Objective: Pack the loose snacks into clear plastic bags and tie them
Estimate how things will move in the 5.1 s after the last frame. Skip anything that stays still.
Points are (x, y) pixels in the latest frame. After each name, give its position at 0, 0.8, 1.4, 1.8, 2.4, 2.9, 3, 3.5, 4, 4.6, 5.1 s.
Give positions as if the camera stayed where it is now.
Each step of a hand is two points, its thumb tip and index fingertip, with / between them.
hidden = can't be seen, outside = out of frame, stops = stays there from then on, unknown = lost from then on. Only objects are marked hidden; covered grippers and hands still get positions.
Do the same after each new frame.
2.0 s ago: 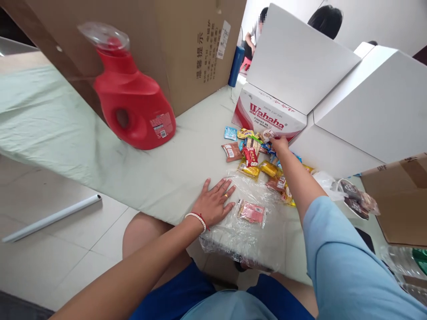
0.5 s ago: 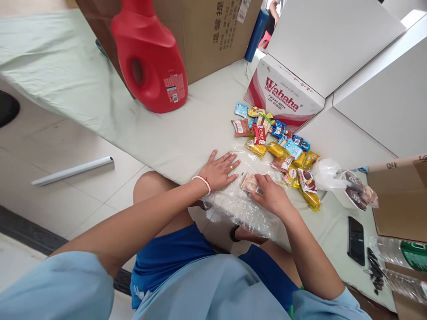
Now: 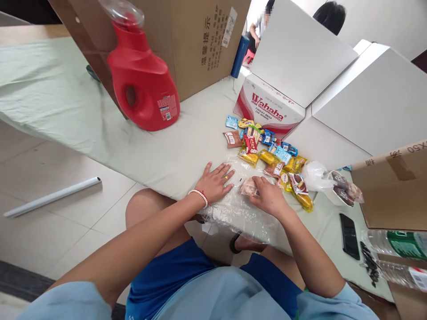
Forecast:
clear plastic bag: (242, 210) (242, 210) (246, 203) (245, 195) (246, 191) (247, 185) (246, 185) (253, 183) (255, 185) (248, 186) (246, 188)
left hand: (233, 185)/(236, 172) (230, 180)/(234, 169) (208, 191)/(227, 190) (214, 217)/(231, 192) (217, 205)/(228, 200) (221, 170)/(218, 175) (217, 169)/(214, 170) (247, 198)/(258, 196) (250, 186)/(254, 185) (240, 184)/(237, 185) (245, 163)/(233, 159)
right hand: (251, 196)/(251, 181) (257, 228)/(256, 208) (275, 215)/(267, 215) (272, 189)/(269, 191) (269, 186)/(269, 189) (270, 185)/(269, 189) (270, 186)/(269, 190) (258, 172)/(260, 162) (260, 170)/(257, 170) (252, 197)/(243, 191) (250, 199)/(240, 195)

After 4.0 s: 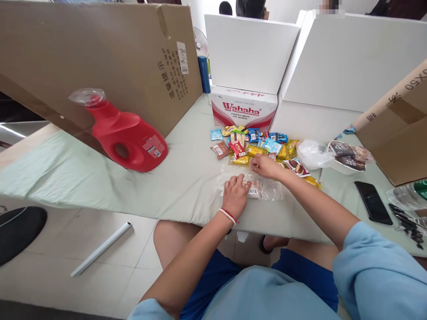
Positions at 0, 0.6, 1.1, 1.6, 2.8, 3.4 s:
tan snack packet with barcode: (252, 188) (244, 189) (243, 191) (243, 191) (245, 187) (259, 191)
clear plastic bag: (252, 184) (246, 187) (244, 190) (247, 190) (246, 187) (260, 191)
left hand: (246, 188)/(251, 184) (238, 188)/(235, 190) (235, 168)/(225, 168) (242, 189)/(242, 189) (245, 203)/(246, 192) (275, 221)/(280, 217)
right hand: (252, 168)/(251, 169) (252, 197)/(242, 194) (250, 199)/(241, 198) (249, 199)/(241, 200) (250, 181)/(249, 183) (275, 192)/(269, 190)

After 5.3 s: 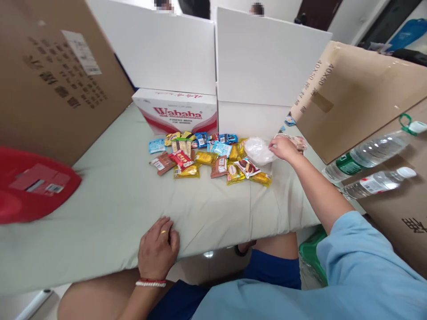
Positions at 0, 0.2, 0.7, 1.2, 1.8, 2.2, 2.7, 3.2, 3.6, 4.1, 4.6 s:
clear plastic bag: (266, 148) (278, 140) (208, 228) (212, 235) (204, 234) (200, 240) (200, 237) (174, 240) (181, 247) (185, 249) (195, 237)
left hand: (172, 229)/(175, 221) (172, 229)/(174, 224) (205, 230)/(205, 232) (177, 237)/(174, 240) (188, 232)/(188, 237) (195, 250)/(198, 253) (192, 239)/(194, 241) (162, 237)/(164, 239) (171, 237)/(176, 248) (158, 237)/(174, 253) (180, 237)/(184, 244)
right hand: (270, 146)/(270, 145) (284, 134)/(285, 136) (211, 222)/(216, 221) (225, 219)/(233, 219) (223, 230)/(228, 228) (214, 235)/(218, 234) (207, 243)/(218, 242) (205, 250)/(217, 252) (197, 241)/(201, 231) (204, 229)/(207, 226) (213, 226)/(217, 224)

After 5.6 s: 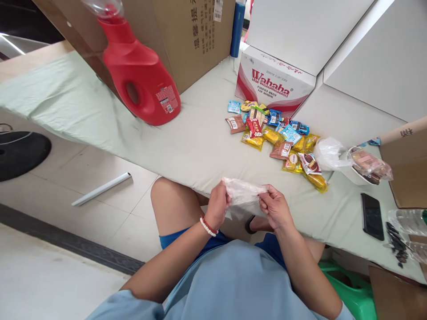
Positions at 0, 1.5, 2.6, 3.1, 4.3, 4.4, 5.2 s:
clear plastic bag: (243, 195) (256, 198) (252, 189) hidden (264, 178) (263, 181) (265, 186)
left hand: (230, 180)/(233, 190) (231, 193)/(226, 184) (241, 170)/(234, 177) unknown
right hand: (256, 191)/(259, 193) (280, 210)/(282, 194) (278, 181)/(279, 184) (289, 189)/(291, 183) (285, 183)/(288, 190) (287, 184)/(290, 191) (298, 211)/(295, 213)

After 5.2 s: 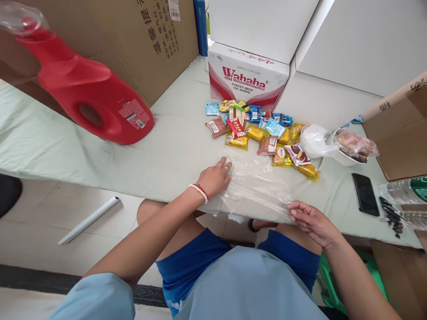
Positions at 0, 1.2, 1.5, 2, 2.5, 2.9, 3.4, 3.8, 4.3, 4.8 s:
clear plastic bag: (257, 188) (254, 193) (244, 195) stops
dark blue snack packet: (255, 113) (255, 113) (255, 113) (255, 113) (255, 113) (255, 113) (257, 111) (267, 149) (247, 186) (247, 186)
dark blue snack packet: (278, 118) (278, 118) (278, 118) (278, 118) (278, 118) (278, 118) (278, 118) (278, 118) (273, 119) (262, 149)
light blue snack packet: (274, 128) (274, 128) (274, 128) (274, 128) (270, 122) (282, 132) (275, 134) (267, 136) stops
right hand: (293, 208)/(292, 209) (222, 212)/(220, 208) (281, 182)/(282, 173) (260, 179)/(258, 168) (271, 128)/(275, 117) (283, 126)/(286, 121) (254, 117)/(260, 112) (263, 157)/(263, 152) (274, 130)/(273, 117) (261, 154)/(253, 145)

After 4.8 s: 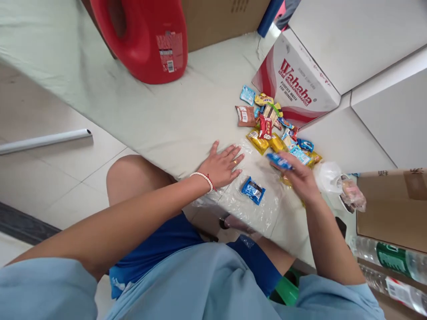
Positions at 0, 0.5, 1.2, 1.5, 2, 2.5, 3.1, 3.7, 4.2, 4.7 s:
clear plastic bag: (243, 200) (243, 200) (243, 200) (243, 200) (243, 200) (244, 190) (247, 175) (248, 175) (252, 177) (239, 179)
dark blue snack packet: (253, 190) (253, 190) (265, 195) (254, 188) (247, 189) (247, 189) (247, 189) (253, 191) (254, 192) hidden
dark blue snack packet: (279, 162) (255, 190) (268, 192) (256, 185) (248, 186) (248, 186) (248, 186) (254, 189) (255, 189) (243, 181)
left hand: (241, 171)/(246, 157) (241, 170)/(246, 157) (241, 170)/(245, 157) (241, 170)/(246, 157) (234, 160)/(238, 146) (200, 199)/(215, 197) (223, 141)/(220, 140) (251, 192)/(254, 188) (252, 192)/(253, 189) (228, 177)/(237, 180)
right hand: (282, 168)/(278, 155) (252, 199)/(258, 179) (263, 198)/(268, 188) (252, 193)/(256, 183) (250, 226)/(260, 205) (267, 223)/(262, 219) (279, 194)/(278, 187) (253, 167)/(255, 163) (261, 174)/(257, 175) (247, 193)/(236, 186)

